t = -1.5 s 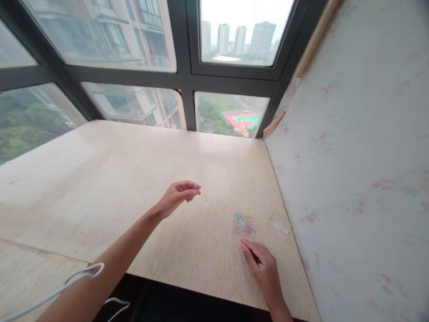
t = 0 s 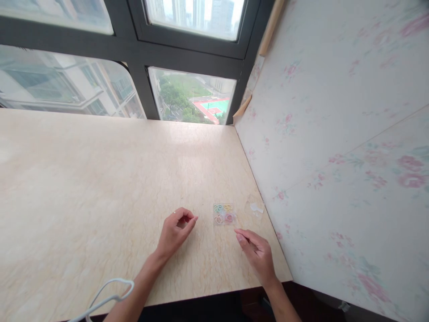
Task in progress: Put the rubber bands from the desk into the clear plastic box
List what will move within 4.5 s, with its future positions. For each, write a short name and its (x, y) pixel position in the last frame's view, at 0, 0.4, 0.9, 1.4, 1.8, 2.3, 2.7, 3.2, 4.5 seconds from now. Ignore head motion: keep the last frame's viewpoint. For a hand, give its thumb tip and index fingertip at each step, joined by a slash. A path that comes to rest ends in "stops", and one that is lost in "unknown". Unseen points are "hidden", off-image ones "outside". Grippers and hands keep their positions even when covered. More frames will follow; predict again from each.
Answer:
clear plastic lid with white label: (255, 207) (256, 206) (253, 204) (243, 208) (229, 217) (222, 229) (227, 229) (225, 215) (225, 214)
left hand: (195, 217)/(192, 221) (190, 213)/(189, 214) (184, 210)/(182, 200) (183, 212)/(186, 207) (193, 226)/(190, 210) (217, 251)/(210, 210) (223, 249)/(217, 206) (220, 225)/(219, 195) (220, 224)/(223, 202)
right hand: (240, 236)/(234, 232) (252, 209)/(257, 192) (245, 210)/(254, 185) (248, 216)/(250, 188) (246, 203)/(221, 203) (235, 210)/(209, 213) (234, 247)/(241, 205) (230, 224)/(232, 197) (231, 224)/(231, 198)

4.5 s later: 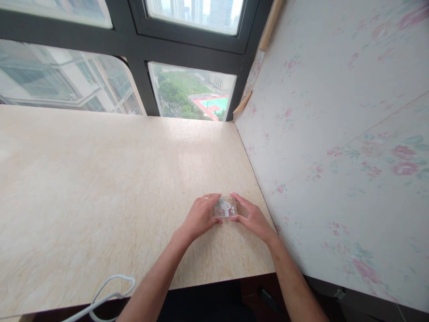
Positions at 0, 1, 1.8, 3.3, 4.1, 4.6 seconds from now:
clear plastic box of colorful rubber bands: (225, 208) (225, 208) (225, 208) (224, 209) (234, 206) (237, 207)
clear plastic lid with white label: (226, 207) (227, 207) (225, 208) (225, 207) (235, 204) (237, 204)
left hand: (221, 217)/(223, 196) (220, 220)/(219, 194) (222, 220)/(216, 190) (218, 217)/(217, 196) (229, 210)/(230, 193) (223, 224)/(220, 202)
right hand: (231, 217)/(231, 192) (233, 216)/(230, 194) (232, 216)/(228, 197) (235, 215)/(228, 195) (245, 211)/(239, 201) (243, 217)/(245, 202)

